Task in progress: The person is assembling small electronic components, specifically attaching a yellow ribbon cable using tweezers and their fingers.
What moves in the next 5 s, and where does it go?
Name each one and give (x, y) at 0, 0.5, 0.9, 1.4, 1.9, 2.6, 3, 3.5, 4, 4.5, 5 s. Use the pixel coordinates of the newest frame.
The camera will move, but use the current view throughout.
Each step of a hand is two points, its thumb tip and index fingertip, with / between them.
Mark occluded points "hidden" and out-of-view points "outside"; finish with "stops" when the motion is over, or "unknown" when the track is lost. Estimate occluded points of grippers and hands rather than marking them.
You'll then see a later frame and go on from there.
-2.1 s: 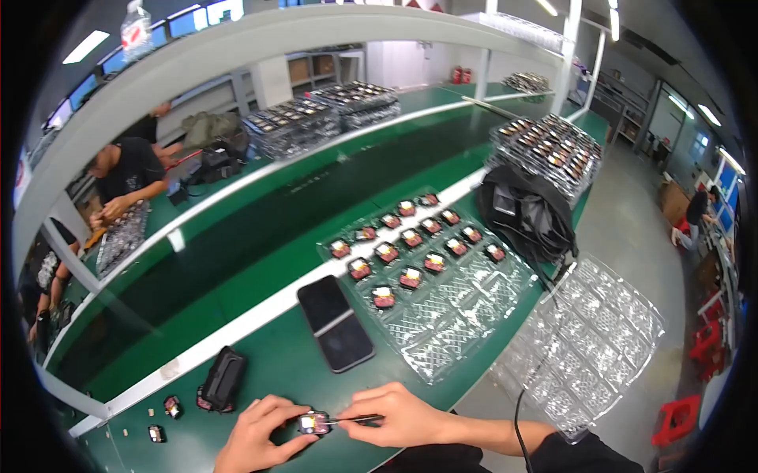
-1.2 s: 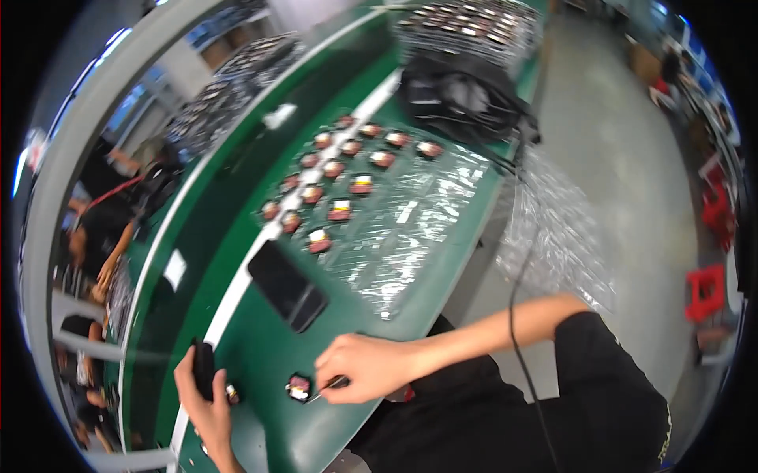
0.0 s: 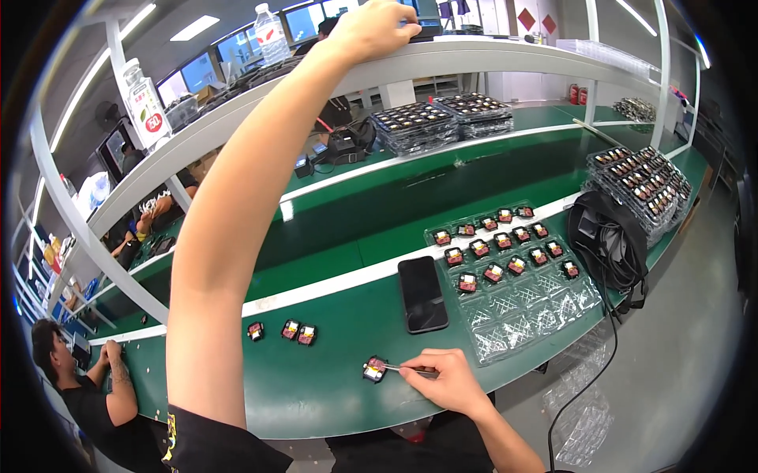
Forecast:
metal tweezers with black grip: (412, 370) (415, 370) (424, 364) (423, 370) (418, 374) (409, 374) (402, 373) (397, 375) (399, 380) stops
open smartwatch case with red circuit board: (375, 369) (375, 369) (375, 369) (374, 371) (378, 383) (375, 384) (374, 382) (370, 386) stops
left hand: (418, 29)/(414, 21) (461, 28)/(460, 2) (375, 361)/(374, 333) (369, 390)/(366, 356) (372, 402)/(372, 368) (368, 405)/(367, 367) (368, 402)/(365, 364) (363, 403)/(361, 367) (364, 409)/(361, 373) stops
right hand: (403, 373)/(402, 367) (409, 371)/(409, 364) (417, 361)/(416, 358) (415, 368)/(413, 361) (414, 373)/(414, 372) (408, 374)/(402, 370) (413, 377)/(403, 365) (410, 378)/(399, 368) (411, 381)/(399, 375) stops

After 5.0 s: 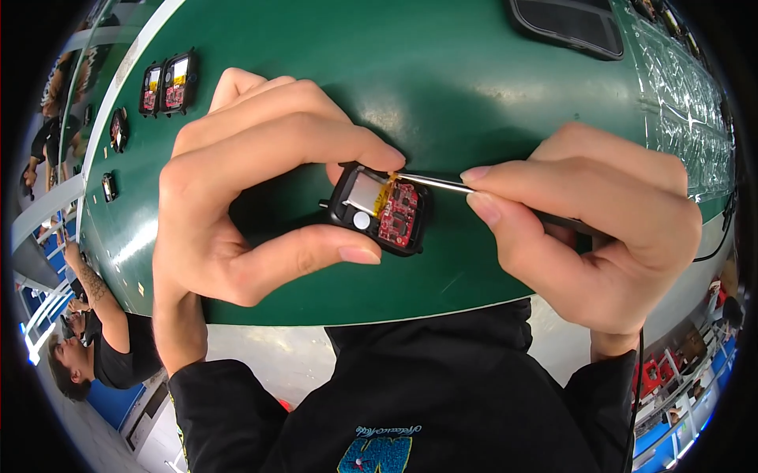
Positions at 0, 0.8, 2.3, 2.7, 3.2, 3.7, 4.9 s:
metal tweezers with black grip: (476, 192) (478, 193) (464, 199) (464, 194) (442, 203) (544, 198) (539, 160)
left hand: (374, 291)/(355, 157) (372, 294)/(346, 155) (369, 280)/(348, 154) (368, 280)/(346, 152) (372, 283)/(345, 152) (361, 238)/(363, 150) unknown
right hand: (503, 198)/(480, 178) (509, 199)/(485, 180) (498, 202)/(481, 193) (497, 198)/(483, 183) (479, 219)/(470, 207) (535, 193)/(538, 165) (523, 157)/(522, 141)

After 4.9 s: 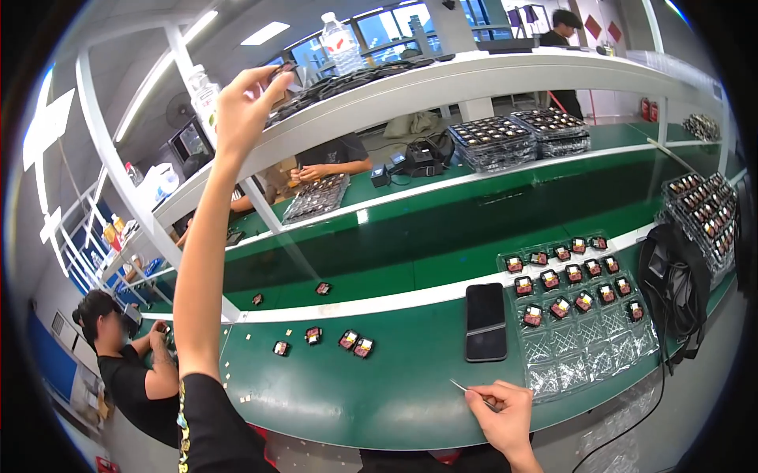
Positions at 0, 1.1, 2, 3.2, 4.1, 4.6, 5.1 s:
metal tweezers with black grip: (476, 396) (483, 394) (464, 397) (448, 393) (449, 400) (446, 401) (467, 394)
open smartwatch case with red circuit board: (323, 287) (352, 286) (425, 399) (423, 396) stops
left hand: (292, 87)/(284, 80) (361, 295)/(360, 274) (413, 417)/(425, 380) (411, 417)/(419, 378) (400, 421)/(416, 383) (402, 422)/(413, 387) (404, 417)/(419, 383)
right hand: (469, 395)/(470, 390) (479, 393)/(479, 388) (465, 397)/(464, 391) (456, 399)/(451, 384) (457, 402)/(450, 394) (455, 404)/(448, 395) (462, 395)/(460, 389)

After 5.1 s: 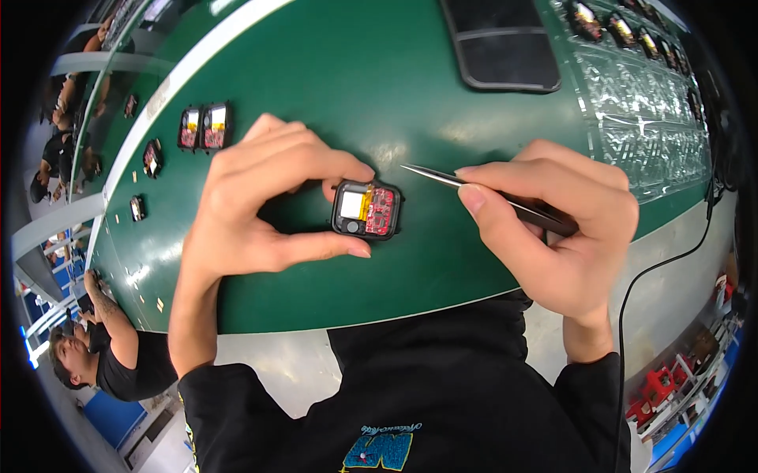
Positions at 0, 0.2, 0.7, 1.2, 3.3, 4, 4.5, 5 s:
metal tweezers with black grip: (488, 196) (491, 188) (451, 198) (428, 199) (489, 212) (468, 201) (473, 212) (477, 218)
open smartwatch case with red circuit board: (366, 209) (361, 209) (637, 80) (681, 104) stops
open smartwatch case with red circuit board: (130, 105) (130, 105) (130, 105) (130, 105) (393, 211) (393, 204) (383, 217) (383, 221)
left hand: (356, 258)/(357, 177) (353, 233)/(357, 173) (612, 115)/(634, 54) (645, 73)/(665, 70) (390, 270)/(396, 172) (384, 265)/(367, 167) (368, 288)/(369, 175) (375, 287)/(371, 182)
right hand: (473, 196)/(467, 183) (474, 182)/(477, 172) (445, 200)/(443, 187) (432, 201)/(432, 191) (481, 212)/(475, 196) (478, 206)/(470, 180) (475, 209)/(459, 195) (472, 214)/(454, 200)

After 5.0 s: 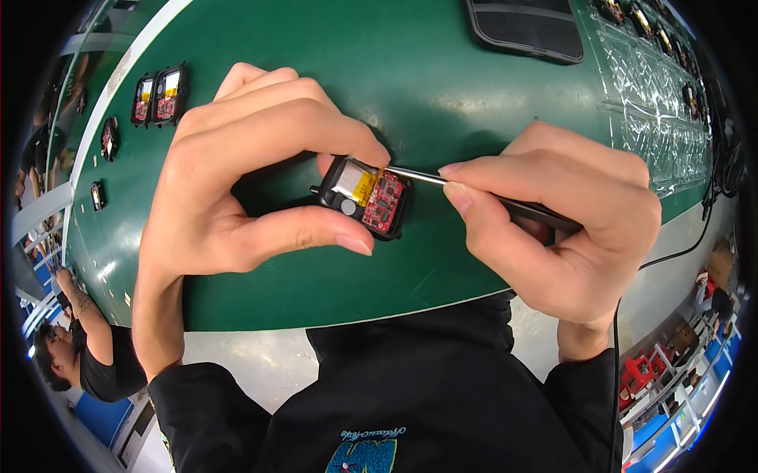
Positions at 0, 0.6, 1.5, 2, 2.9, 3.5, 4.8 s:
metal tweezers with black grip: (483, 196) (483, 198) (534, 214) (509, 221) (510, 210) (525, 212) (450, 195)
open smartwatch case with red circuit board: (365, 196) (364, 196) (371, 184) (721, 125) (707, 158) stops
left hand: (353, 279)/(351, 148) (352, 277)/(351, 153) (356, 223)/(365, 133) (692, 150)/(705, 87) (142, 22)/(137, 13) (133, 42)/(126, 26) (340, 258)/(343, 145)
right hand: (476, 191)/(456, 173) (474, 190)/(455, 172) (518, 206)/(516, 191) (501, 234)/(495, 221) (493, 211)/(498, 193) (486, 208)/(492, 189) (439, 188)/(429, 172)

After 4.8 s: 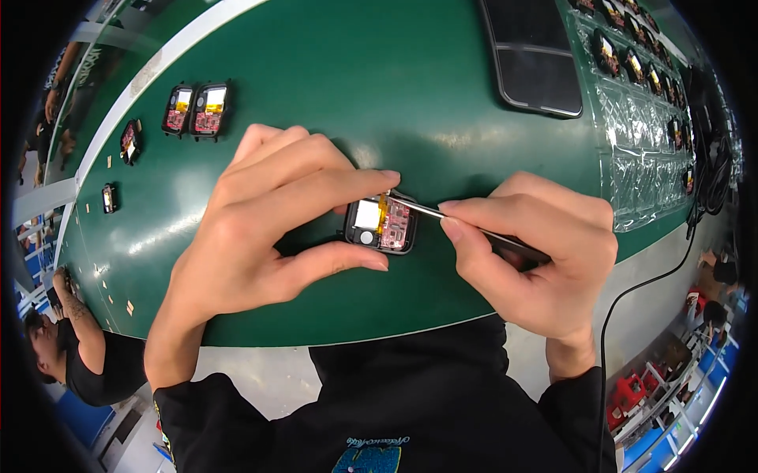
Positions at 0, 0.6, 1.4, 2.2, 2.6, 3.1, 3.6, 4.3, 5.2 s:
metal tweezers with black grip: (469, 228) (457, 216) (449, 229) (443, 229) (433, 229) (495, 284) (457, 268) (480, 270) (505, 254)
open smartwatch case with red circuit board: (381, 222) (384, 219) (375, 239) (374, 237) (371, 234) (348, 183) (681, 179) stops
open smartwatch case with red circuit board: (210, 110) (210, 110) (210, 110) (210, 110) (210, 110) (210, 110) (212, 108) (215, 106) (322, 167)
left hand: (370, 280)/(379, 180) (373, 278)/(364, 178) (359, 301)/(361, 191) (363, 295)/(357, 196) (361, 292)/(357, 197) (342, 216)/(345, 144) (673, 191)/(687, 172) (212, 103)/(202, 63) (312, 209)/(315, 129)
right hand: (459, 222)/(454, 209) (466, 224)/(464, 202) (464, 229)/(451, 216) (462, 234)/(447, 221) (449, 234)/(438, 226) (479, 290)/(480, 279) (459, 279)/(461, 274) (469, 272)/(471, 256) (491, 251)/(489, 232)

